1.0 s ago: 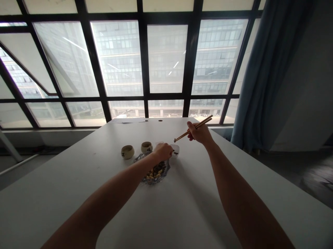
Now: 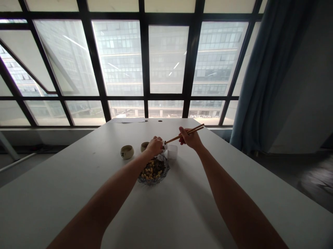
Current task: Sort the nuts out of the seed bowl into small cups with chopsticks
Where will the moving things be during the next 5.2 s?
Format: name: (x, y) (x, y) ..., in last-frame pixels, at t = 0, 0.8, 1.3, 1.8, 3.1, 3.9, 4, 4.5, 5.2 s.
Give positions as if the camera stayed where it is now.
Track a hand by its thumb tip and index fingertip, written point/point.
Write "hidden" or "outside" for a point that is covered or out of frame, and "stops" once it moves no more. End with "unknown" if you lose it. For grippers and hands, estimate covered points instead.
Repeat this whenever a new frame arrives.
wooden chopsticks: (185, 134) (179, 137) (171, 142) (167, 148) (166, 147) (164, 149) stops
left hand: (161, 151)/(161, 151) (146, 153)/(144, 151) (137, 160)/(139, 158) stops
right hand: (178, 126)/(180, 136) (171, 131)/(174, 142) (161, 139)/(167, 147) (156, 149)/(165, 154) (155, 148)/(164, 153) (152, 151)/(162, 156) stops

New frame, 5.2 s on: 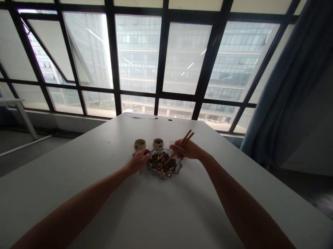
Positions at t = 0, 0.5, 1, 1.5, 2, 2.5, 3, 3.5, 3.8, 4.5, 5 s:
wooden chopsticks: (179, 148) (189, 139) (203, 132) (201, 134) (182, 141) (179, 142) (177, 144) (178, 147) (179, 147) (183, 141) (184, 141)
right hand: (168, 148)/(176, 153) (181, 132)/(183, 143) (194, 125)/(195, 135) (193, 128)/(196, 137) (173, 135)/(177, 146) (170, 139)/(173, 148) (170, 141)/(173, 149) (171, 144)/(176, 151) (171, 144)/(176, 151) (174, 138)/(177, 146) (177, 136)/(180, 144)

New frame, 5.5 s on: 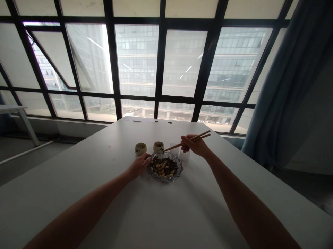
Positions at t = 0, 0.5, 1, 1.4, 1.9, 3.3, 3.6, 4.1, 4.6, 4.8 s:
wooden chopsticks: (187, 142) (188, 141) (189, 139) (194, 137) (194, 139) (185, 146) (185, 145) (193, 137) stops
small dark nut: (162, 151) (162, 150) (160, 149) (171, 141) (175, 143) hidden hidden hidden hidden hidden
left hand: (150, 158)/(152, 158) (140, 156)/(140, 152) (141, 157)/(141, 155) (141, 157)/(141, 154) (142, 155)/(140, 148) (149, 157)/(146, 161) (149, 157)/(145, 163) stops
right hand: (181, 136)/(182, 144) (183, 135)/(183, 142) (187, 131)/(185, 140) (189, 131)/(188, 138) (186, 134)/(189, 143) (178, 140)/(181, 148) (177, 139)/(181, 148) (189, 128)/(189, 138) (192, 127)/(191, 137) (192, 129)/(190, 138)

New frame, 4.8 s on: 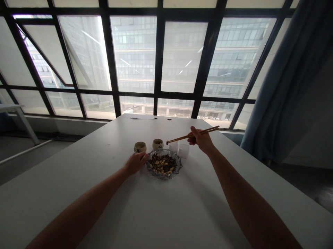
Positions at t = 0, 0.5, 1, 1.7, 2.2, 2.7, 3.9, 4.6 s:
wooden chopsticks: (193, 135) (192, 137) (197, 135) (181, 145) (175, 148) (187, 158) (181, 164) (178, 164)
small dark nut: (167, 142) (166, 149) (175, 140) hidden hidden hidden hidden hidden
left hand: (147, 155)/(143, 162) (147, 155)/(143, 162) (147, 155)/(143, 162) (154, 162)/(154, 156) (148, 160)/(150, 150) (149, 160)/(153, 153) (150, 157)/(152, 153) (150, 155)/(151, 151)
right hand: (191, 126)/(189, 135) (192, 128)/(190, 137) (191, 128)/(191, 136) (176, 138)/(178, 147) (165, 146)/(172, 153) (180, 153)/(181, 161) (175, 159)/(174, 165) (172, 160)/(171, 165)

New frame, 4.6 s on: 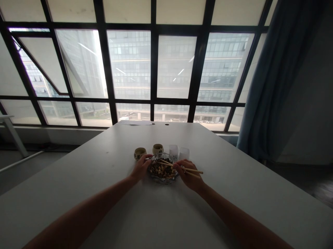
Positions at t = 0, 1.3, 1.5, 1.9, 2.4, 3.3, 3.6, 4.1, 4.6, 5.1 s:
wooden chopsticks: (181, 167) (187, 165) (188, 164) (189, 163) (197, 157) (199, 158) (198, 158) (200, 157) (196, 161) (192, 142)
left hand: (151, 160)/(152, 157) (153, 161)/(152, 157) (151, 160)/(152, 157) (152, 167)/(156, 157) (160, 172)/(157, 166) (160, 184)/(152, 170) (160, 182)/(152, 170) (160, 180)/(152, 169) (158, 168)/(153, 169) (157, 166)/(153, 168)
right hand: (174, 163)/(174, 169) (181, 159)/(180, 166) (182, 159)/(180, 166) (183, 158)/(182, 164) (195, 150)/(193, 155) (195, 151)/(191, 156) (195, 151)/(190, 156) (198, 149)/(194, 155) (191, 154)/(187, 159) (190, 135)/(189, 141)

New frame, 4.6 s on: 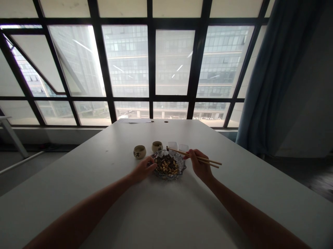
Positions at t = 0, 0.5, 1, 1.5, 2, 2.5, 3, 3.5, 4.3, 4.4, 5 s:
wooden chopsticks: (194, 157) (191, 138) (195, 139) (192, 138) (181, 146) (184, 142) (184, 146) (186, 143) (189, 138) (188, 138) (183, 145)
small dark nut: (168, 149) (166, 146) (170, 142) hidden hidden hidden hidden hidden hidden hidden hidden
left hand: (157, 164)/(153, 166) (157, 163)/(152, 165) (156, 163)/(152, 165) (156, 164)/(152, 165) (156, 165)/(152, 165) (154, 166)/(152, 166) (155, 165)/(152, 165) (156, 164)/(151, 165) (140, 156)/(137, 151) (141, 157)/(137, 154) (143, 159)/(140, 158)
right hand: (189, 150)/(186, 155) (189, 131)/(188, 138) (193, 132)/(192, 138) (191, 129)/(188, 139) (173, 141)/(178, 149) (181, 134)/(182, 144) (176, 144)/(182, 150) (179, 138)/(184, 146) (182, 135)/(184, 141) (182, 134)/(184, 141) (178, 142)/(181, 148)

